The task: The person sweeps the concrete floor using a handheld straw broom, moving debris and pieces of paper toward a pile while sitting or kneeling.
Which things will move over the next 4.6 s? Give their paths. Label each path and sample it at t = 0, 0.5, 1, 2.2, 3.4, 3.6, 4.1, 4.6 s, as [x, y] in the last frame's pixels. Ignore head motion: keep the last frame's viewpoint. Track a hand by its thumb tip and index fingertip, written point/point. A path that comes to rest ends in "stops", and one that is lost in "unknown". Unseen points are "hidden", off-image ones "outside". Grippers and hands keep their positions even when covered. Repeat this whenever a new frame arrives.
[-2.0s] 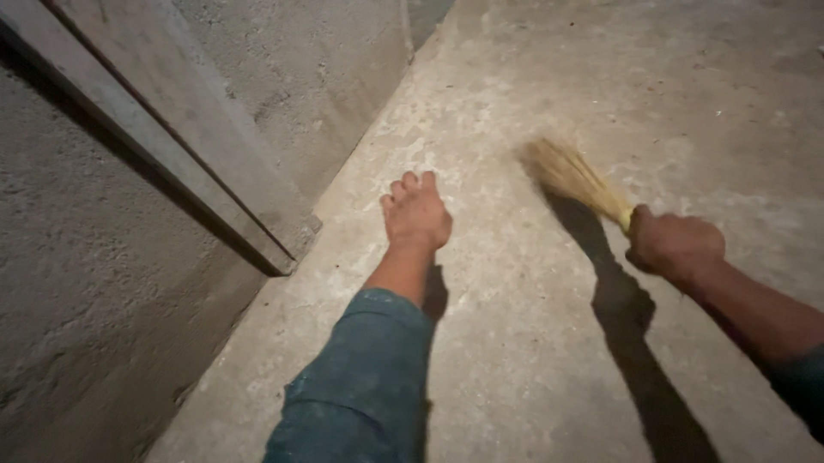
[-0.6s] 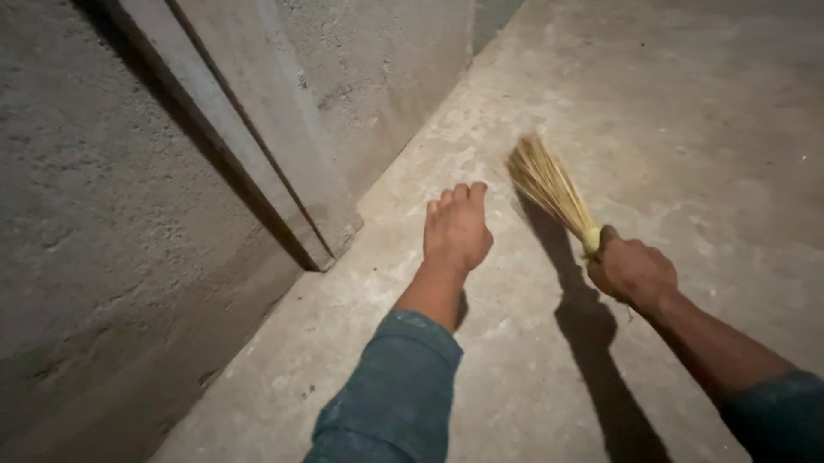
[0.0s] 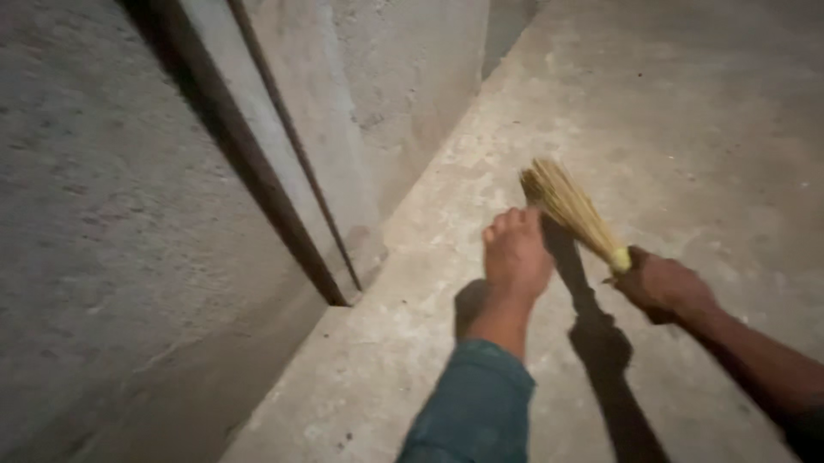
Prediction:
straw hand broom: [587, 223] [521, 231] [496, 254] [666, 213] [560, 134] [587, 119] [487, 228] [537, 155]
left hand: [535, 247]/[535, 211] [501, 237]/[493, 214] [479, 239]/[472, 222] [608, 238]/[597, 235] [609, 172]/[595, 189] [574, 178]/[551, 199] [595, 166]/[572, 153] [515, 142]/[491, 132]
right hand: [607, 282]/[623, 265] [571, 278]/[568, 258] [554, 280]/[531, 255] [731, 275]/[715, 235] [611, 185]/[610, 183] [607, 201]/[615, 187] [578, 237]/[569, 227] [586, 194]/[571, 171]

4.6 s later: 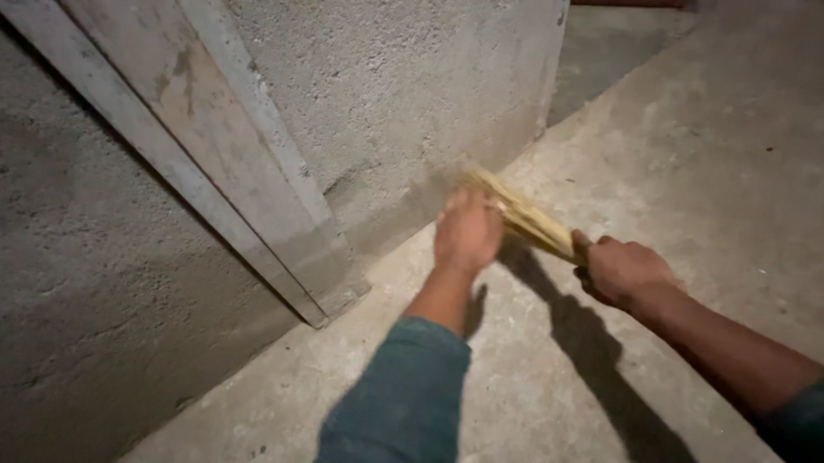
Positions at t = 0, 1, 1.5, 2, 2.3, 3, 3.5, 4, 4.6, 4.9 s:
straw hand broom: [534, 224] [512, 255] [504, 279] [502, 297] [500, 244] [508, 287] [538, 274] [527, 267] [498, 303] [558, 241]
left hand: [496, 208]/[482, 193] [459, 219]/[449, 215] [483, 224]/[472, 218] [481, 230]/[471, 216] [459, 232]/[453, 216] [471, 223]/[462, 208] [498, 225]/[490, 209] [495, 244]/[495, 223] [484, 234]/[485, 216] [489, 240]/[489, 219]
right hand: [577, 279]/[573, 249] [556, 287]/[544, 259] [551, 296]/[534, 273] [546, 319]/[538, 291] [568, 299]/[547, 257] [588, 324]/[567, 287] [640, 302]/[610, 270] [567, 296]/[563, 288] [543, 317]/[535, 314] [572, 272]/[571, 283]

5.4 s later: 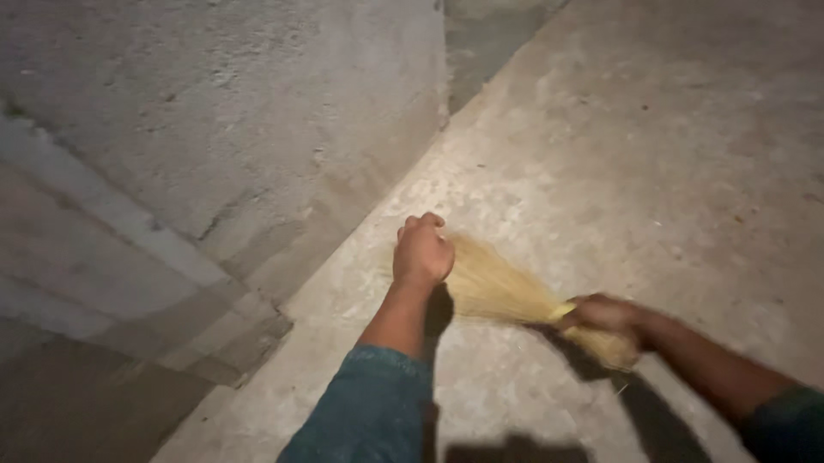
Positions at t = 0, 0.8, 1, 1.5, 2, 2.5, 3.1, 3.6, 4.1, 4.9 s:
straw hand broom: [509, 293] [737, 236] [629, 265] [735, 205] [758, 248] outside [749, 280] [712, 305] [710, 338] [720, 329]
left hand: [435, 242]/[439, 221] [525, 251]/[530, 229] [555, 251]/[559, 229] [546, 261]/[550, 241] [570, 242]/[575, 225] [601, 228]/[620, 218] [596, 220]/[614, 213] [624, 230]/[638, 223] [636, 227]/[653, 226] [670, 242]/[688, 233]
right hand: [557, 326]/[552, 325] [743, 293]/[745, 274] [691, 314]/[676, 274] [747, 272]/[760, 239] outside/[819, 283] outside outside outside/[817, 335] outside/[816, 341] outside

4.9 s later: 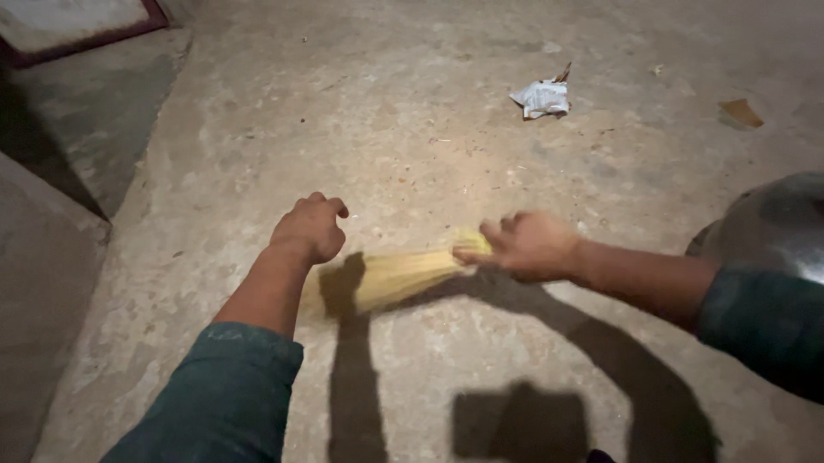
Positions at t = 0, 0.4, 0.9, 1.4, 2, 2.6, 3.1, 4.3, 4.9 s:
straw hand broom: [406, 273] [429, 232] [410, 251] [398, 269] [361, 306] [324, 327] [103, 460] [212, 227] [353, 201]
left hand: [332, 233]/[344, 214] [333, 230]/[347, 213] [337, 216]/[333, 168] [338, 198]/[301, 167] [308, 227]/[282, 193] [273, 228]/[219, 199] [194, 278]/[123, 264] [145, 253]/[103, 242] [206, 236]/[173, 224]
right hand: [509, 250]/[464, 243] [527, 233]/[485, 225] [521, 246]/[475, 234] [487, 270]/[447, 248] [441, 273]/[401, 268] [395, 310]/[368, 281] [287, 352]/[280, 340] [238, 253]/[241, 261] [366, 230]/[366, 245]

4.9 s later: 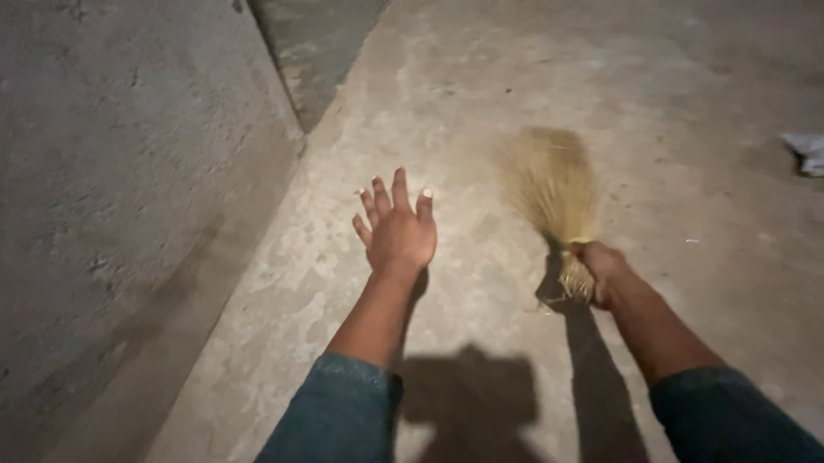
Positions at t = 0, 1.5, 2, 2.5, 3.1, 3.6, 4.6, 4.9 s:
straw hand broom: [561, 208] [635, 286] outside [714, 239] [775, 174] [768, 211] outside outside
left hand: [429, 196]/[399, 170] [594, 241]/[563, 202] [702, 262]/[663, 227] [775, 248]/[723, 233] [780, 236]/[767, 254] [814, 259]/[775, 278] outside outside
right hand: [563, 245]/[553, 259] [727, 374]/[723, 309] [822, 286]/outside [716, 278]/[708, 283] [776, 249]/[765, 235] [773, 281]/[812, 276] outside outside

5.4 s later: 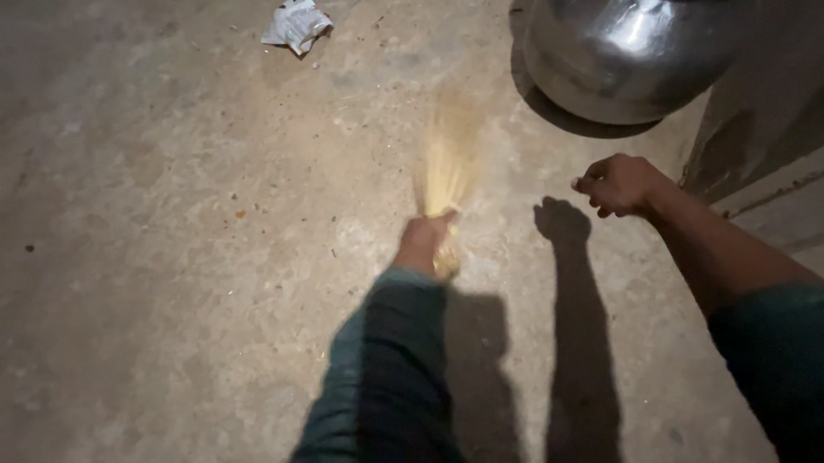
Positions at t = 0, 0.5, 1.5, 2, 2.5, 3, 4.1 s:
straw hand broom: [444, 177] [537, 239] [447, 230] [475, 157] [414, 89] [455, 28] [405, 78]
left hand: [462, 207]/[437, 221] [515, 272]/[508, 287] [406, 236]/[401, 247] [426, 178]/[426, 186] [408, 121]/[406, 127] [417, 89]/[429, 99] [379, 136]/[369, 135]
right hand: [574, 184]/[588, 189] [563, 163]/[572, 169] [539, 162]/[543, 170] [520, 144]/[533, 138] [497, 73]/[513, 69] outside/[515, 1] [474, 123]/[466, 113]

